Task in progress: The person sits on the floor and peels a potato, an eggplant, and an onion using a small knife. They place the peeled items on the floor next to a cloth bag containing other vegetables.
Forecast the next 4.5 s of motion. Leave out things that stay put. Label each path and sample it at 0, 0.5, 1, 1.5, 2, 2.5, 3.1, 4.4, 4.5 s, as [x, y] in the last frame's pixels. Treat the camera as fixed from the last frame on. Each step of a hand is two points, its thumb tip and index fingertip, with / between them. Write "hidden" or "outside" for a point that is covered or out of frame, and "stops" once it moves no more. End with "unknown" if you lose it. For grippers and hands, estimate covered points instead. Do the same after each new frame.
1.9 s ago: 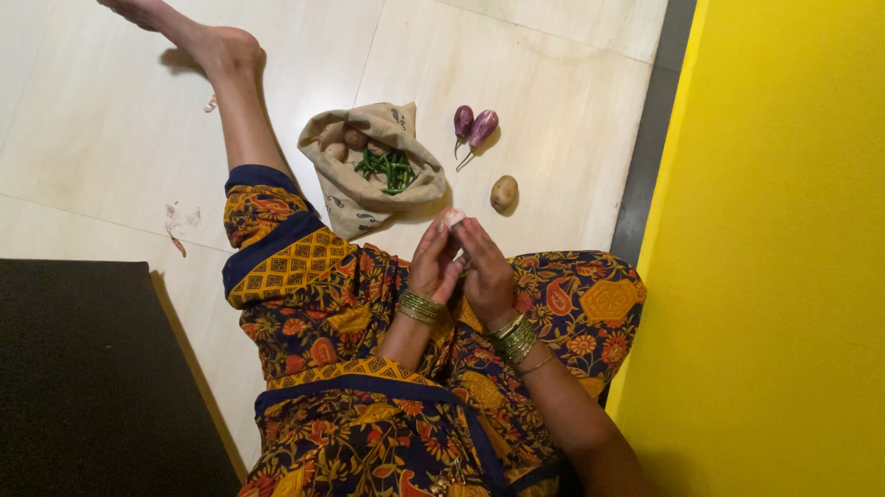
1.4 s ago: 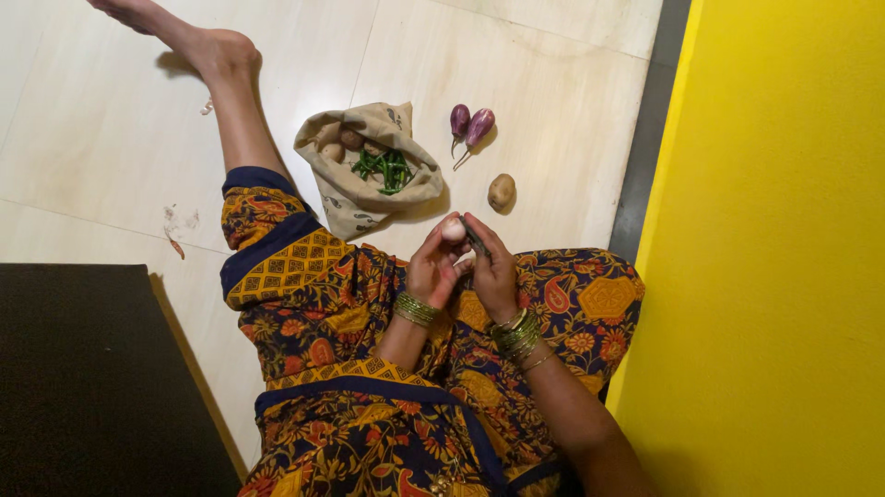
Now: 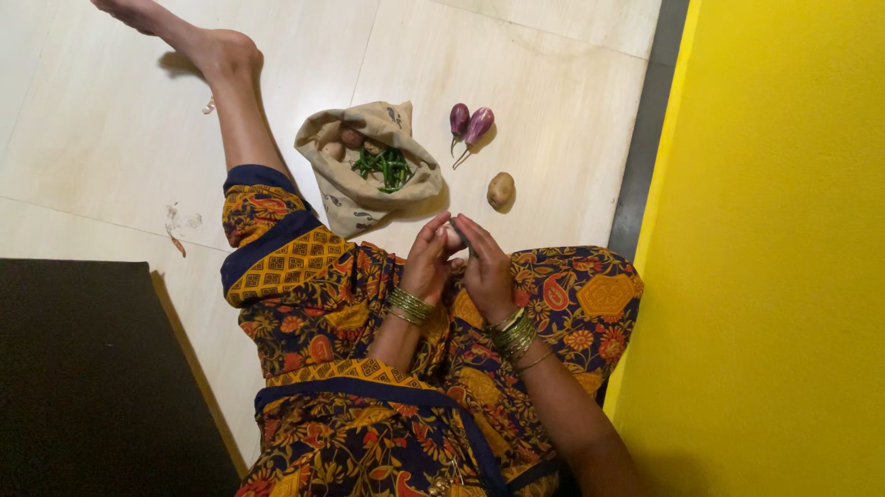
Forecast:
small dark scraping tool: [459, 231] [472, 232] [472, 231] [463, 231] [462, 238] [469, 236] [456, 232] [477, 231] [477, 241]
left hand: [440, 230]/[447, 216] [451, 236]/[457, 225] [457, 241]/[454, 220] [454, 244]/[452, 222] [445, 233]/[442, 216] [446, 231]/[451, 213] [438, 229]/[442, 216] [452, 234]/[443, 217] [454, 232]/[454, 224]

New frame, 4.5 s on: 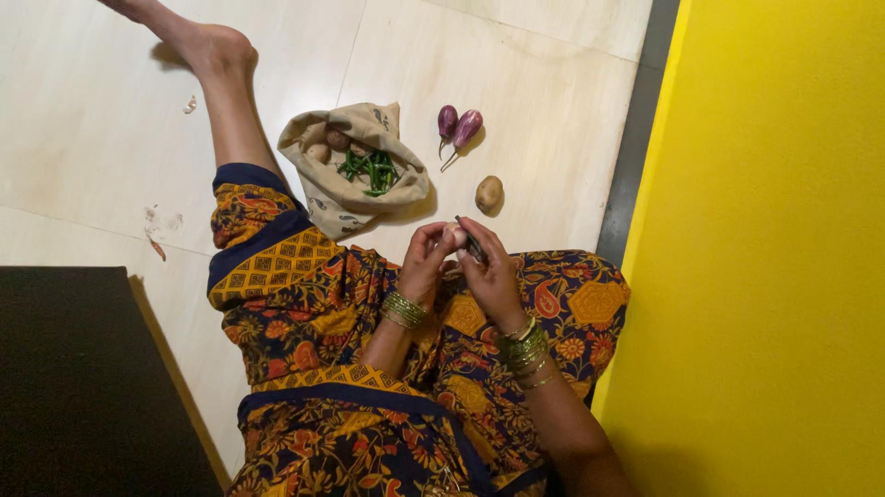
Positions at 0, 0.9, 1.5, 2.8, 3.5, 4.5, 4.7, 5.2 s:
small pale pink onion: [456, 236] [533, 148] [532, 146] [526, 132] stops
oblong light brown potato: [318, 153] [313, 146] [310, 142] [442, 234] [441, 228] [441, 239] stops
small dark scraping tool: [472, 243] hidden hidden [458, 226] [446, 235] [450, 241] [444, 244] [439, 247]
left hand: [448, 233]/[447, 225] [301, 162]/[287, 139] [314, 160]/[290, 129] [422, 234]/[440, 226] [422, 231]/[436, 212] [426, 236]/[438, 223] [431, 242]/[436, 226] [430, 242]/[435, 223]
right hand: [462, 253]/[463, 219] [524, 155]/[538, 140] [526, 159]/[538, 134] [473, 253]/[458, 226] [455, 263]/[440, 243] [468, 256]/[450, 228] [463, 257]/[446, 230] [460, 262]/[442, 236]

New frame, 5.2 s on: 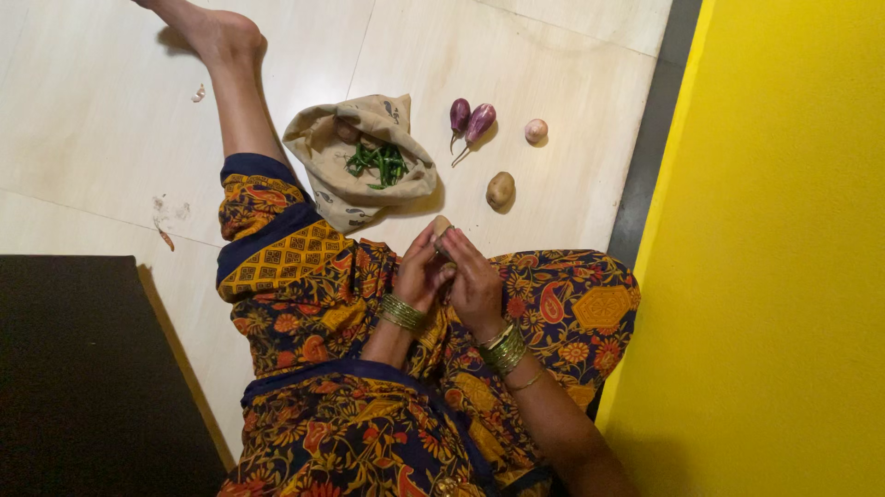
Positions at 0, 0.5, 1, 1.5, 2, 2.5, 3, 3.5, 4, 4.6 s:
oblong light brown potato: [440, 235] [448, 235] [453, 234] [446, 242] [448, 226] [468, 238] [478, 238] stops
small dark scraping tool: [442, 246] [458, 238] [461, 232] [455, 235] [450, 238] [478, 238] [465, 236] stops
beige cloth bag of vegetables: [359, 160] [359, 160] [359, 160] [359, 160] [359, 160] [359, 160] [359, 160] [359, 135] [356, 157] [352, 162]
left hand: [434, 240]/[440, 220] [436, 239]/[444, 215] [441, 238]/[447, 213] [452, 246]/[449, 212] [449, 244]/[439, 206] [458, 259]/[449, 212] [369, 217]/[358, 165] [331, 151]/[339, 134] [363, 177]/[354, 151] [351, 134]/[345, 136]
right hand: [464, 262]/[445, 235] [473, 254]/[460, 225] [474, 252]/[465, 218] [456, 252]/[455, 221] [452, 254]/[454, 223] [472, 245]/[478, 216] [487, 236]/[483, 216] stops

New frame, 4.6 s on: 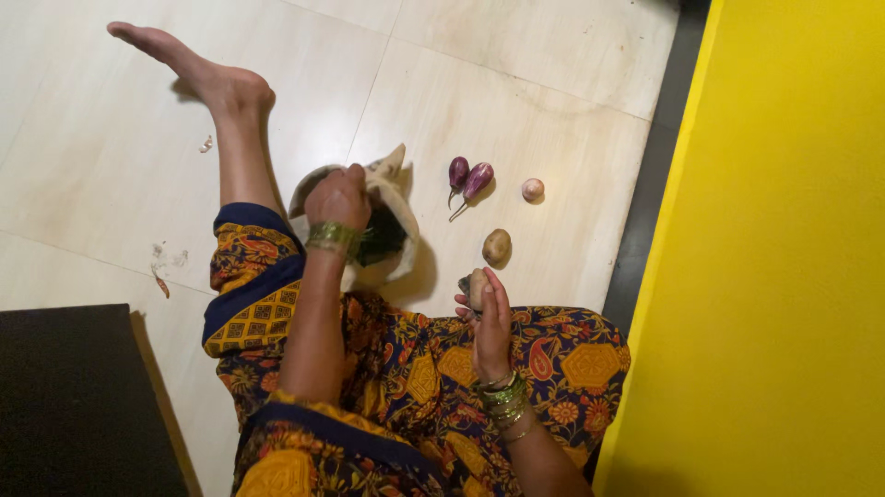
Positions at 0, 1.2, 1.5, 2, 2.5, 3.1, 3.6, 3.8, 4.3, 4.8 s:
oblong light brown potato: [478, 289] [460, 291] [442, 292] [437, 285] [437, 285] [438, 289] [443, 298] [440, 303] [447, 304] [441, 298]
small dark scraping tool: [465, 286] [470, 285] [462, 292] [446, 306] [449, 304] [454, 307] [460, 305] [445, 307] [465, 303] [459, 306]
left hand: [360, 191]/[354, 194] [438, 288]/[434, 266] [440, 292]/[435, 272] [436, 296]/[436, 275] [437, 293]/[430, 271] [446, 301]/[430, 280] [451, 309]/[435, 284] [449, 310]/[438, 288] [455, 315]/[439, 290] [453, 308]/[437, 284]
right hand: [489, 289]/[481, 269] [466, 292]/[469, 268] [459, 311]/[452, 281] [461, 320]/[449, 292] [462, 320]/[453, 294] [462, 323]/[457, 292] [468, 322]/[463, 289] [460, 329]/[452, 298] [472, 316]/[467, 289] [463, 320]/[459, 290]

